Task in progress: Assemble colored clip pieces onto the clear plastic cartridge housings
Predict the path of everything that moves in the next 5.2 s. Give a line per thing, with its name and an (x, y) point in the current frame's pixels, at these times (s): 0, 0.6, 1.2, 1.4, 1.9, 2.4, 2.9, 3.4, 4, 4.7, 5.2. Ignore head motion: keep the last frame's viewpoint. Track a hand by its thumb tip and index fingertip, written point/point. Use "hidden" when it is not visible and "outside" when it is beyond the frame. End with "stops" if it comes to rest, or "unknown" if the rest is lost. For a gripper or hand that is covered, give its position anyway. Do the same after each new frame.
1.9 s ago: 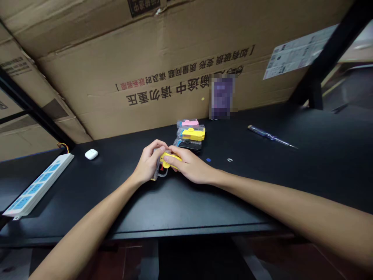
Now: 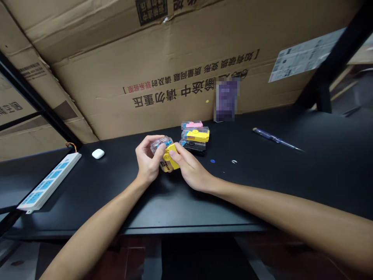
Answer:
clear plastic housing with blue and red parts: (161, 146) (160, 143) (163, 146) (166, 143) (166, 140) (153, 137) (142, 139) (138, 138) stops
yellow clip piece: (171, 156) (170, 148) (173, 153) (176, 150) (176, 148) (176, 145) (168, 158) (176, 150) (176, 150) (176, 150) (174, 148)
small yellow disc: hidden hidden hidden hidden hidden hidden hidden (170, 147) (170, 147) (169, 148) (160, 151)
small yellow disc: (167, 156) (165, 146) (168, 151) (172, 151) (172, 147) (173, 142) (165, 158) (174, 145) (174, 145) (174, 145) (169, 148)
left hand: (166, 142)/(165, 139) (158, 139)/(159, 140) (166, 139)/(166, 143) (168, 141)/(167, 142) (169, 143)/(166, 139) (151, 136)/(153, 135) (139, 137)/(143, 136) (162, 147)/(166, 143) (172, 150)/(177, 146) (170, 151)/(175, 149) (156, 153)/(163, 150)
right hand: (168, 150)/(165, 156) (175, 148)/(170, 146) (174, 151)/(174, 147) (175, 145)/(177, 145) (178, 145)/(178, 142) (180, 143)/(184, 141) (172, 155)/(171, 155) (177, 150)/(179, 140) (176, 149)/(175, 143) (174, 149)/(173, 145) (175, 154)/(173, 142)

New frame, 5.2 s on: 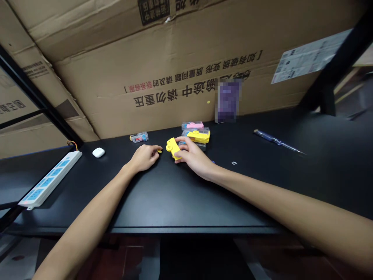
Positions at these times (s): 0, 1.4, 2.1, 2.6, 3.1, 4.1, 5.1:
yellow clip piece: (174, 149) (173, 151) (168, 140) (163, 134) stops
clear plastic housing with blue and red parts: (186, 135) (186, 135) hidden hidden (183, 136) (167, 150) (168, 150)
yellow clip piece: (199, 136) (199, 136) (199, 136) (196, 137) (193, 138) (180, 153) (181, 153)
small yellow disc: (169, 148) (168, 145) (161, 148) (157, 150) stops
left hand: (156, 153)/(163, 150) (164, 154)/(167, 152) (158, 148)/(158, 145) (152, 145)/(148, 147) (153, 140)/(150, 142) (171, 145)/(169, 148) (170, 143)/(170, 142)
right hand: (175, 154)/(173, 142) (169, 153)/(169, 146) (174, 140)/(172, 137) (177, 129)/(172, 134) (197, 141)/(193, 132) (179, 151)/(174, 149) (179, 148)/(174, 145)

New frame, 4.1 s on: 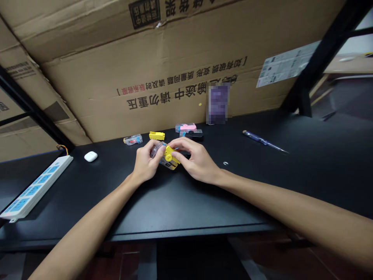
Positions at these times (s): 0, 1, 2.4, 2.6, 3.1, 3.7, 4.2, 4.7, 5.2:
clear plastic housing with blue and red parts: (160, 152) (161, 152) (135, 143) (139, 150) (140, 146) (135, 143) (134, 142) (132, 143) (130, 143)
yellow clip piece: (172, 156) (173, 155) (170, 166) (170, 163) (172, 164) (172, 165) (172, 166) (171, 162) (171, 158)
left hand: (165, 147)/(163, 150) (164, 145)/(164, 144) (131, 132)/(128, 134) (140, 145)/(141, 145) (139, 150)/(140, 143) (132, 147)/(136, 139) (132, 146)/(134, 137) (148, 148)/(151, 146) (163, 159)/(163, 160)

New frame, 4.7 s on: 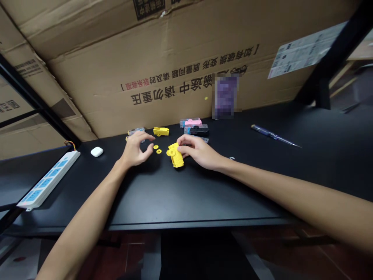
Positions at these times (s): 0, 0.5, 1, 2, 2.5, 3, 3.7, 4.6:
yellow clip piece: (176, 156) (176, 152) (178, 154) (171, 154) (176, 145) (172, 143) (158, 139) (159, 135)
small yellow disc: (170, 152) (169, 149) (164, 151) hidden hidden hidden (162, 150) (162, 150)
small yellow disc: hidden hidden hidden hidden (168, 143) (164, 146) (157, 149) hidden
clear housing with black clip: (201, 140) (201, 140) (201, 140) (201, 140) (201, 140) (201, 140) hidden (187, 143)
left hand: (153, 143)/(155, 141) (167, 154)/(168, 156) (162, 151)/(166, 153) (161, 146)/(164, 145) (172, 147)/(166, 143) (169, 150)/(162, 147) (156, 151)/(159, 150) (159, 147)/(161, 149)
right hand: (177, 149)/(178, 148) (177, 146)/(179, 145) (176, 145)/(177, 145) (168, 165)/(164, 157) (176, 157)/(170, 150) (175, 155)/(165, 149) (165, 140)/(165, 141) (191, 148)/(185, 138)

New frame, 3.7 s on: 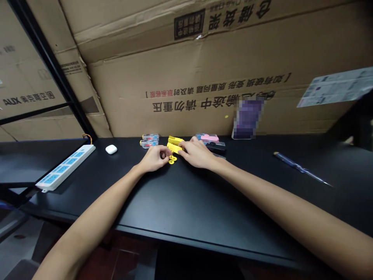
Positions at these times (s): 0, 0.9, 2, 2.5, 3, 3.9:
clear housing with black clip: hidden (203, 158) (192, 160) (191, 163) (193, 161) (190, 160)
left hand: (169, 159)/(172, 159) (173, 156)/(174, 158) (186, 161)/(188, 152) (189, 160)/(190, 150) (188, 157)/(190, 148) (187, 155)/(188, 148)
right hand: (179, 150)/(178, 150) (205, 163)/(200, 151) (197, 158)/(195, 159) (197, 158)/(192, 158) (198, 155)/(196, 155) (198, 153)/(199, 153)

